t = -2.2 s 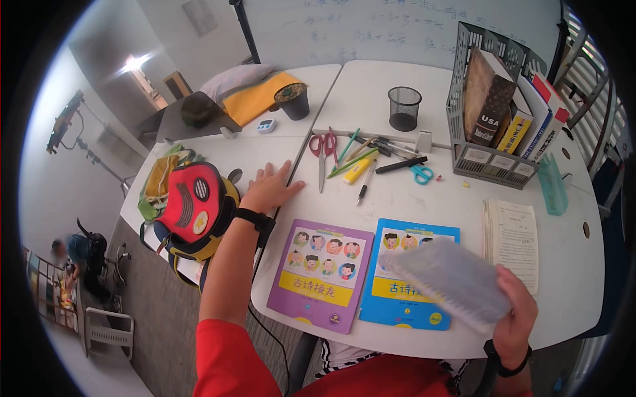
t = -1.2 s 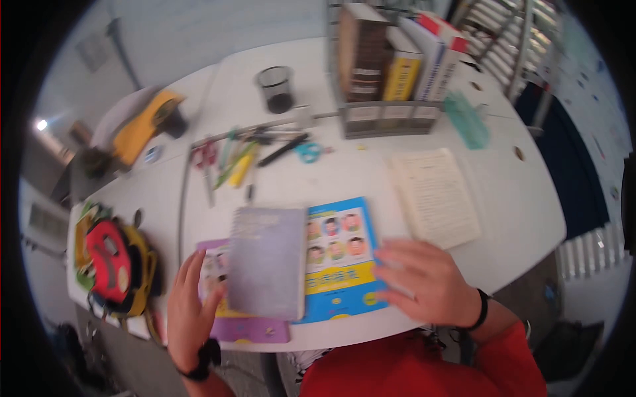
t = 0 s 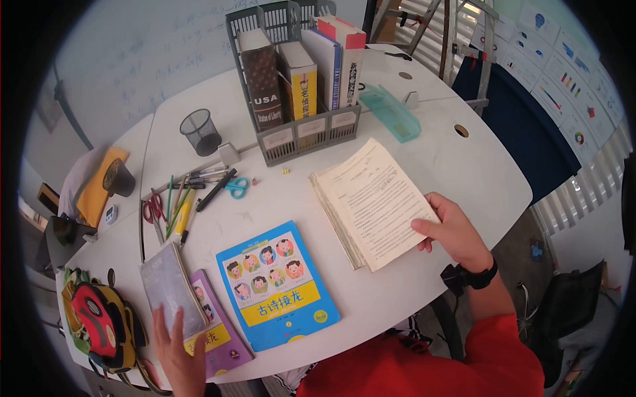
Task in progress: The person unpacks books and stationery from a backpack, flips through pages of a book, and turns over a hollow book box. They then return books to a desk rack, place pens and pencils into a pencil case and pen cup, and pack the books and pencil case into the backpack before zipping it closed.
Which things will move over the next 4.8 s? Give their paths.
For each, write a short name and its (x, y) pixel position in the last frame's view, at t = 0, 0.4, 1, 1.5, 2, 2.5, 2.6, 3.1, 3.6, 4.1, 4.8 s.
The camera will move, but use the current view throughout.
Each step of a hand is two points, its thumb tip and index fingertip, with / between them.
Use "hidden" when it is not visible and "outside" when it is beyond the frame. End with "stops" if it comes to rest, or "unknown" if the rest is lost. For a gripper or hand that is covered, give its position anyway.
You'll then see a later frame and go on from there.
coverless yellowed booklet: (378, 203) (352, 238) (358, 240) (361, 243) (289, 271) (242, 270) stops
coverless book with handwritten notes: (339, 226) (339, 226) (339, 226) (339, 226) (339, 226) (339, 226) (339, 226) (373, 207) (398, 223) (431, 210) (233, 274)
coverless booklet with yellow highlights: hidden hidden hidden hidden hidden hidden hidden hidden hidden (296, 242) (141, 293)
left hand: (201, 342)/(180, 312) (323, 280)/(311, 263) (333, 293)/(329, 274) (322, 295)/(324, 286) (278, 315)/(276, 289) (221, 315)/(187, 282) (265, 314)/(238, 273) (358, 249)/(341, 238) (389, 249)/(384, 244) (267, 299)/(275, 278) (136, 336)/(143, 324)
right hand: (414, 220)/(411, 213) (389, 263)/(387, 242) (399, 262)/(396, 238) (392, 260)/(379, 237) (354, 291)/(339, 267) (401, 228)/(405, 200) (399, 226)/(403, 198) (408, 217)/(402, 204) (433, 236)/(415, 226) (462, 231)/(448, 223) (267, 289)/(253, 277)

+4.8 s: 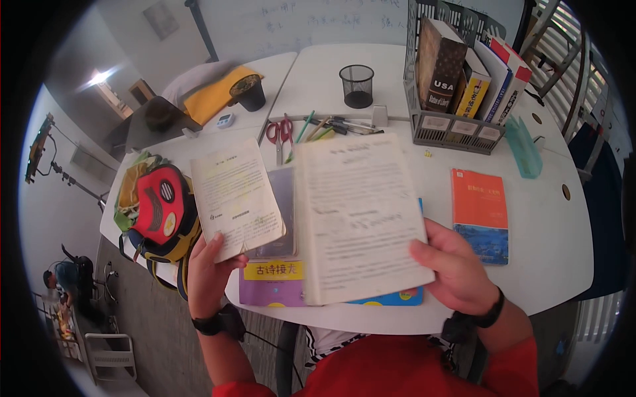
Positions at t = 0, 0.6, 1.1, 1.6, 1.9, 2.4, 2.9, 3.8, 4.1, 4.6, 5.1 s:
coverless book with handwritten notes: (363, 218) (321, 210) stops
coverless booklet with yellow highlights: (236, 198) (239, 161) (271, 150) stops
orange and blue book: (480, 216) (480, 216) (477, 217) (478, 192) stops
left hand: (214, 234)/(226, 227) (212, 184)/(225, 185) (261, 194)/(250, 170) (362, 289)/(379, 240) (361, 272)/(376, 232) (385, 269)/(391, 239) (425, 229)/(431, 205) (401, 188)/(403, 191) stops
right hand: (413, 240)/(395, 226) (415, 270)/(405, 257) (481, 259)/(491, 224) (492, 238)/(499, 214) (572, 212)/(568, 197) (612, 287)/(603, 300) (603, 302)/(589, 321) (596, 299)/(583, 327) (588, 294)/(576, 326) (574, 269)/(568, 289) (541, 280)/(537, 264)

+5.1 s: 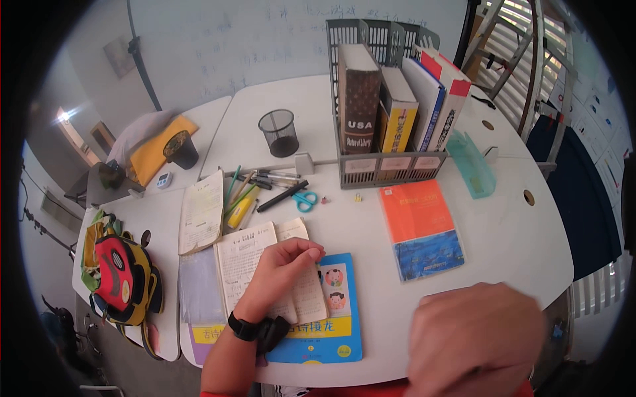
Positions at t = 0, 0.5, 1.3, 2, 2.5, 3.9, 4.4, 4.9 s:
brown USA book box: (359, 101) (359, 101) (354, 93) (171, 190) (193, 211) (192, 188) stops
Bloody Harvest book with yellow spine: (396, 112) (396, 112) (396, 112) (396, 112) (396, 112) (187, 281) (200, 274) (209, 276)
left hand: (315, 252)/(321, 253) (315, 254)/(322, 254) (315, 254)/(321, 250) (320, 255)/(325, 247) (316, 261)/(320, 240) (306, 262)/(314, 245) (322, 256)/(325, 249) (317, 262)/(322, 255)
right hand: outside (395, 366)/(393, 366) (330, 111)/(369, 77) (173, 237)/(147, 189) (187, 246)/(185, 214) (204, 315)/(162, 282) (204, 332)/(187, 307) (431, 118)/(448, 105)

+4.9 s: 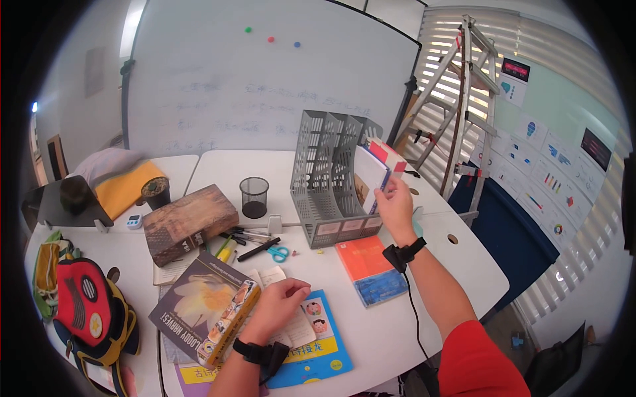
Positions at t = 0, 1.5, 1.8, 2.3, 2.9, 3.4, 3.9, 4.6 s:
blue That Justice Shall Be Done book: (371, 181) (373, 338) (373, 338) (373, 338) (373, 338) (373, 341) (352, 274) (273, 259)
thick red, white and black book: (390, 164) (390, 164) (386, 171) (302, 195) (184, 232) stops
left hand: (306, 291)/(306, 288) (302, 282)/(304, 284) (301, 281)/(303, 284) (301, 284)/(303, 285) (301, 284)/(302, 284) (303, 283)/(304, 285) (279, 265)/(293, 271) (333, 314)/(325, 319)
right hand: (378, 189)/(388, 179) (385, 200)/(400, 184) (386, 169)/(397, 165) (345, 229)/(348, 196) (259, 249)/(249, 225) (365, 330)/(351, 308) (368, 245)/(355, 248) (307, 238)/(297, 239)

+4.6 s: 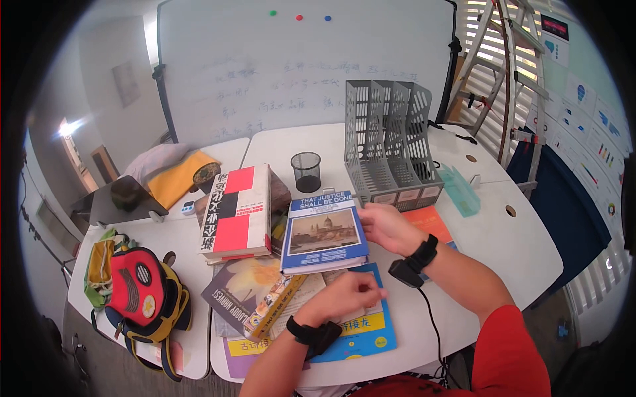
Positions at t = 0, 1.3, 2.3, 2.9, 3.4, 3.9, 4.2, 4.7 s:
blue That Justice Shall Be Done book: (324, 232) (347, 238) stops
left hand: (382, 290)/(374, 294) (396, 305)/(397, 301) (392, 324)/(401, 306) (391, 313)/(394, 300) (387, 304)/(389, 295) (302, 333)/(299, 304) (284, 334)/(288, 314) (281, 338)/(283, 323)
right hand: (358, 210)/(349, 211) (419, 344)/(423, 329) (366, 280)/(366, 274) (383, 289)/(376, 270) (368, 317)/(353, 295) (387, 294)/(376, 270) (373, 307)/(370, 290) (340, 292)/(330, 285)

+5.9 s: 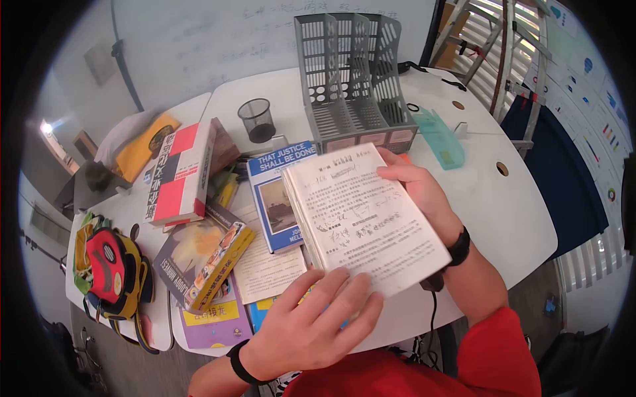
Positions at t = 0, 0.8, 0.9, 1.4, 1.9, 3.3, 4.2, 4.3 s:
coverless book with handwritten notes: (366, 222) (316, 217) (317, 220) (315, 238) (325, 238) (317, 245) (299, 252) (300, 251)
left hand: (353, 313)/(372, 299) (278, 213)/(297, 211) (278, 214)/(297, 213) (280, 222)/(301, 226) (281, 225)/(288, 214) (297, 239)/(293, 231) (247, 252)/(252, 232) (245, 254)/(250, 233)
right hand: (379, 163)/(357, 155) (343, 199)/(333, 184) (345, 214)/(333, 199) (354, 239)/(340, 222) (364, 234)/(354, 217) (357, 259)/(348, 223) (361, 247)/(361, 230) (360, 244)/(360, 228)

